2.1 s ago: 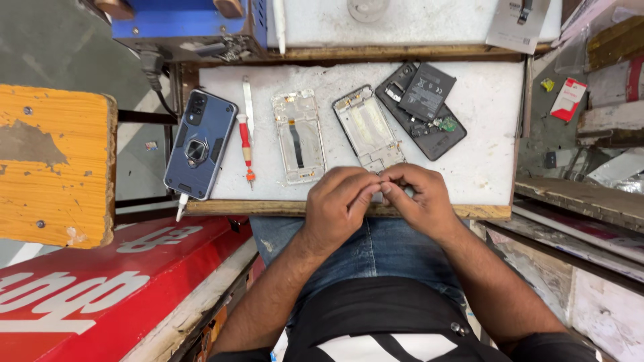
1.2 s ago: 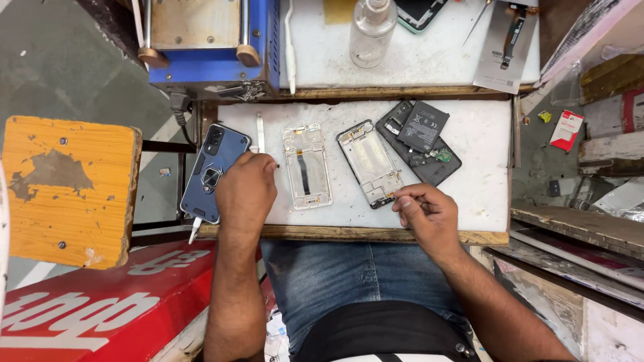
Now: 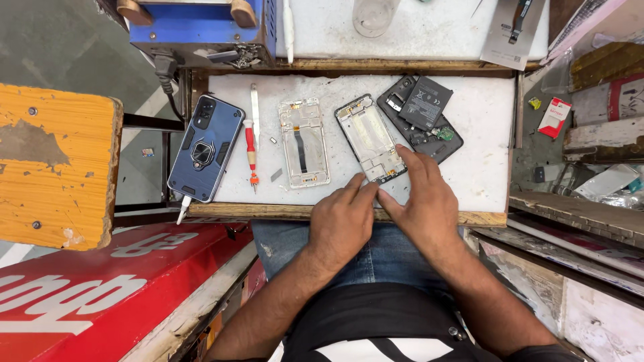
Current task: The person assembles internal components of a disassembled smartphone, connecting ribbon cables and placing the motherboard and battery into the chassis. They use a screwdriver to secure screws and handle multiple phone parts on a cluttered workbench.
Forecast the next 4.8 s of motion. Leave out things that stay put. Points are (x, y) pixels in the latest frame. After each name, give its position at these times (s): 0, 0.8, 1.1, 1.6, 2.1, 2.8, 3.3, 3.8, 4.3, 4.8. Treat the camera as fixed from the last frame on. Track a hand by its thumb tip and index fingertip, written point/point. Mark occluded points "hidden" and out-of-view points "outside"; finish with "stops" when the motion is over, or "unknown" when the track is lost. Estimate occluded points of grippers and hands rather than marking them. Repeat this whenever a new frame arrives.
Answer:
black-edged phone chassis with metal interior: (370, 139) (469, 228) (487, 224) (466, 203) (464, 207) (466, 214) (462, 221) (459, 221) (445, 222) (438, 226)
small flat gray blade: (276, 175) (276, 175) (276, 175) (355, 196) (437, 218) (450, 212) (447, 213) (444, 213) (428, 215) (420, 216)
left hand: (370, 204)/(371, 184) (419, 261)/(419, 250) (335, 226)/(331, 216) (348, 219)/(343, 218) (435, 222)/(434, 210) (447, 215)/(447, 207) (447, 224)/(446, 218) (440, 218)/(440, 212) (423, 218)/(425, 212) (416, 220)/(417, 214)
right hand: (381, 193)/(405, 150) (518, 216)/(551, 205) (488, 201)/(515, 172) (464, 196)/(476, 151) (462, 197)/(481, 159) (465, 205)/(487, 176) (459, 213)/(486, 189) (452, 207)/(479, 185) (438, 208)/(461, 185) (430, 210)/(451, 186)

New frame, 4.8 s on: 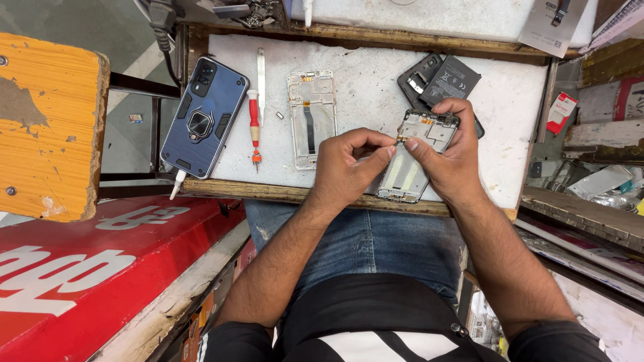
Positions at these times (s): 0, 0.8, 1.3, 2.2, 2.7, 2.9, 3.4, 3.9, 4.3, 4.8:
black-edged phone chassis with metal interior: (417, 157) (415, 149) (413, 152) (411, 152) (410, 157) (410, 157) (412, 154) (407, 152) (407, 146) (409, 144)
small flat gray blade: (395, 144) (392, 139) (393, 142) hidden hidden hidden hidden (280, 129) hidden hidden
left hand: (391, 150)/(393, 143) (388, 146)/(388, 138) (390, 149)/(390, 141) (389, 146)/(389, 140) (383, 151)/(385, 140) (371, 151)/(380, 140) (394, 152)/(390, 145) (306, 106)/(305, 106) (302, 100)/(296, 101) (303, 103)/(299, 91)
right hand: (408, 137)/(435, 107) (410, 132)/(436, 103) (412, 129)/(443, 97) (396, 140)/(416, 120) (396, 148)/(408, 141) (396, 147)/(406, 141) (392, 149)/(400, 143) (399, 146)/(403, 123) (401, 141)/(405, 113) (405, 138)/(407, 112)

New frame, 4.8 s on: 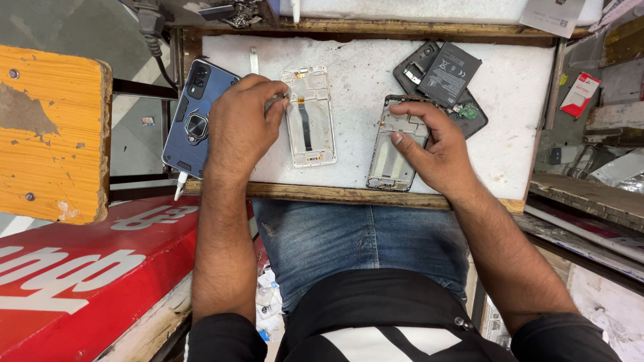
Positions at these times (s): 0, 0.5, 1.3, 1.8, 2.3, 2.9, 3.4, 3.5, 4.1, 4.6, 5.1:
black-edged phone chassis with metal interior: (397, 143) (398, 141) (400, 139) (401, 138) (401, 136) (403, 137) (407, 135) (407, 133) (407, 135) (406, 137) (405, 140)
left hand: (288, 106)/(284, 93) (266, 100)/(269, 90) (294, 91)/(294, 84) (289, 85)/(286, 80) (288, 94)/(287, 86) (295, 96)/(293, 88) (299, 92)/(294, 87) (300, 92)/(295, 87) (302, 92)/(295, 88) (293, 102)/(299, 90) (287, 110)/(295, 97)
right hand: (393, 137)/(394, 110) (392, 136)/(393, 107) (394, 134)/(396, 105) (395, 133)/(396, 103) (396, 132)/(397, 102) (397, 132)/(398, 102) (401, 130)/(403, 99) (401, 129)/(403, 98) (401, 129)/(403, 99) (400, 133)/(401, 103) (399, 135)/(400, 104)

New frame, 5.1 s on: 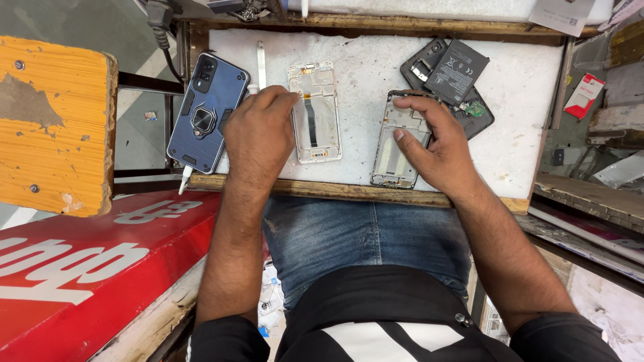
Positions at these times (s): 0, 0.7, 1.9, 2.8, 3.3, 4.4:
black-edged phone chassis with metal interior: (401, 140) (404, 149) (408, 144) (393, 128) (390, 127) (421, 145)
left hand: (285, 108)/(293, 95) (284, 120)/(292, 97) (381, 163)/(379, 134) (369, 150)/(366, 123) (370, 151)/(365, 125) (427, 176)/(418, 137)
right hand: (396, 134)/(397, 104) (398, 142)/(400, 111) (457, 114)/(442, 68) (425, 136)/(425, 80) (418, 140)/(423, 79) (432, 153)/(418, 93)

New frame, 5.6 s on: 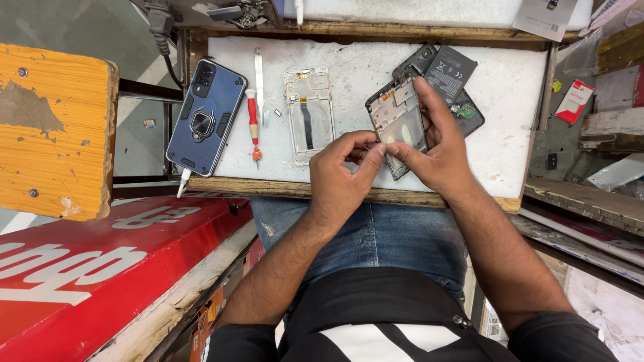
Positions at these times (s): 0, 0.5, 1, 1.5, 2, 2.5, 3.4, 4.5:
black-edged phone chassis with metal interior: (401, 127) (399, 132) (395, 140) (397, 149) (404, 161) (409, 175) (395, 163) (367, 159)
left hand: (382, 148)/(377, 136) (370, 149)/(367, 143) (372, 157)/(364, 150) (370, 157)/(367, 152) (393, 178)/(382, 163) (415, 200)/(398, 175) (355, 169)/(355, 165) (361, 191)/(362, 189)
right hand: (387, 147)/(417, 78) (382, 152)/(416, 90) (390, 150)/(417, 92) (400, 153)/(401, 116) (412, 151)/(394, 121) (414, 164)/(383, 133) (398, 160)/(400, 125) (373, 180)/(375, 171)

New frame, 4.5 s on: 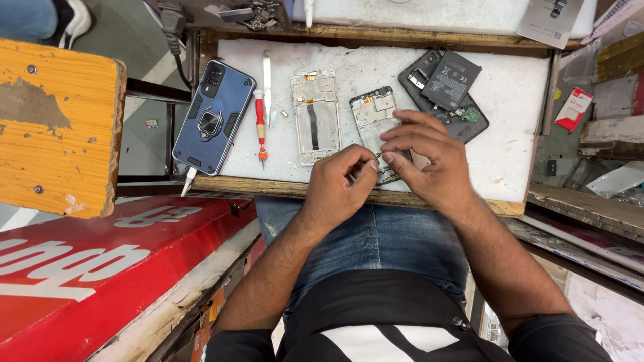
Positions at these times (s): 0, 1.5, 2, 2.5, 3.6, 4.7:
left hand: (372, 166)/(372, 164) (366, 172)/(363, 169) (367, 172)/(365, 167) (380, 183)/(373, 178) (371, 176)/(371, 169) (378, 178)/(377, 171)
right hand: (384, 155)/(386, 145) (376, 165)/(378, 164) (379, 171)/(381, 168) (388, 183)/(395, 180) (382, 177)/(383, 169) (394, 179)/(393, 173)

